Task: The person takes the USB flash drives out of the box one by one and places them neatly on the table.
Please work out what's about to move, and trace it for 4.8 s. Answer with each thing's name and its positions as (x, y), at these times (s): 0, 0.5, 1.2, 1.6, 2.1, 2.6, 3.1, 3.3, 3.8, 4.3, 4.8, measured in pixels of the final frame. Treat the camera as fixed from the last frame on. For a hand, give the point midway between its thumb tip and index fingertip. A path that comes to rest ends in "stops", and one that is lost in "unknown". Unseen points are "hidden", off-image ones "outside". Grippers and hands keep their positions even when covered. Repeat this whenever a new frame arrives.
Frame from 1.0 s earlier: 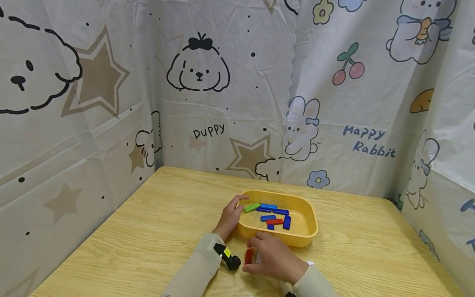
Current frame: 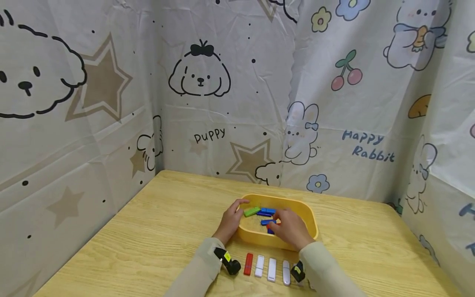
red USB flash drive: hidden hidden hidden hidden (272, 220) (272, 214) (271, 211) (274, 209) (297, 212) (312, 216) (326, 218)
right hand: (264, 221) (264, 221) (264, 222) (264, 222) (264, 222) (262, 215) (261, 210) (264, 208) (285, 211) (301, 215) (315, 218)

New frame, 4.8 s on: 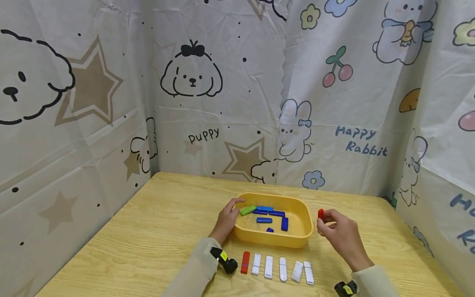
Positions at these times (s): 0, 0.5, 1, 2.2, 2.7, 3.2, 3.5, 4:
red USB flash drive: (321, 214) (326, 243) (322, 267) (321, 274) stops
right hand: (310, 215) (315, 241) (309, 261) (306, 265) (307, 264) (306, 264) (307, 263) (307, 255)

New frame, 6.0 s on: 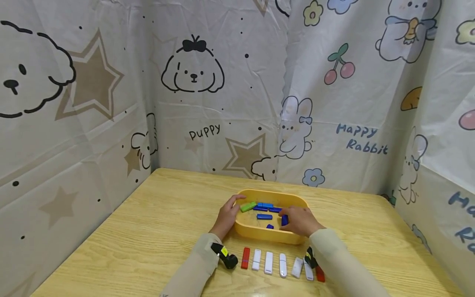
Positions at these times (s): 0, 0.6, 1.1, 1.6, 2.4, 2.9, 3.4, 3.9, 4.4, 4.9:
dark blue USB flash drive: (285, 220) (284, 221) (284, 221) (285, 222) (285, 218) (280, 215) (263, 230) (254, 253) (246, 270) (244, 278)
right hand: (272, 220) (273, 221) (274, 221) (274, 222) (273, 220) (269, 217) (253, 230) (245, 253) (240, 269) (236, 277)

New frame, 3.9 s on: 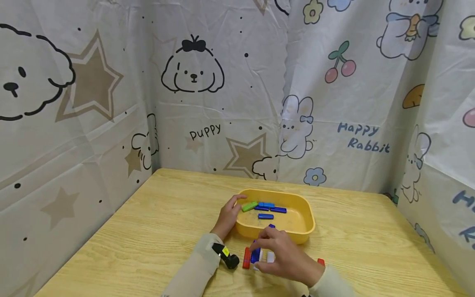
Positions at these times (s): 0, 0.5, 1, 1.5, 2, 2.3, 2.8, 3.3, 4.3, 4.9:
dark blue USB flash drive: (255, 253) (247, 271) (245, 279) (246, 285) stops
right hand: (246, 254) (241, 270) (237, 278) (236, 283) (235, 283) (235, 283) (236, 276) (248, 237) (257, 213) (258, 215)

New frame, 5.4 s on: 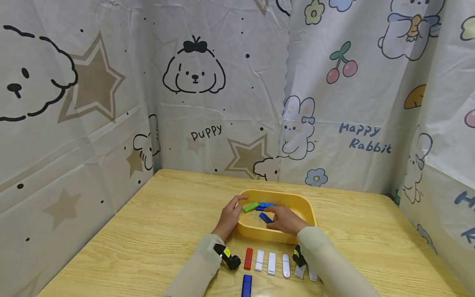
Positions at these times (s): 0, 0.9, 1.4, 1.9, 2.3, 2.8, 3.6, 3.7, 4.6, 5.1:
blue rounded USB flash drive: (266, 218) (266, 221) (268, 222) (268, 218) (268, 214) (269, 228) (262, 267) (262, 271) (260, 287) (259, 287)
right hand: (259, 216) (259, 219) (261, 221) (260, 218) (262, 214) (262, 227) (255, 265) (255, 268) (252, 286) (251, 286)

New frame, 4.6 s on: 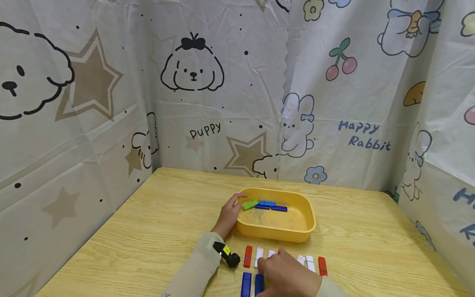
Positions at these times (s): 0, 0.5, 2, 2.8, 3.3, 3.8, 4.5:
right hand: (251, 284) (250, 284) (252, 217) (253, 222) (255, 223) (255, 220) (255, 205)

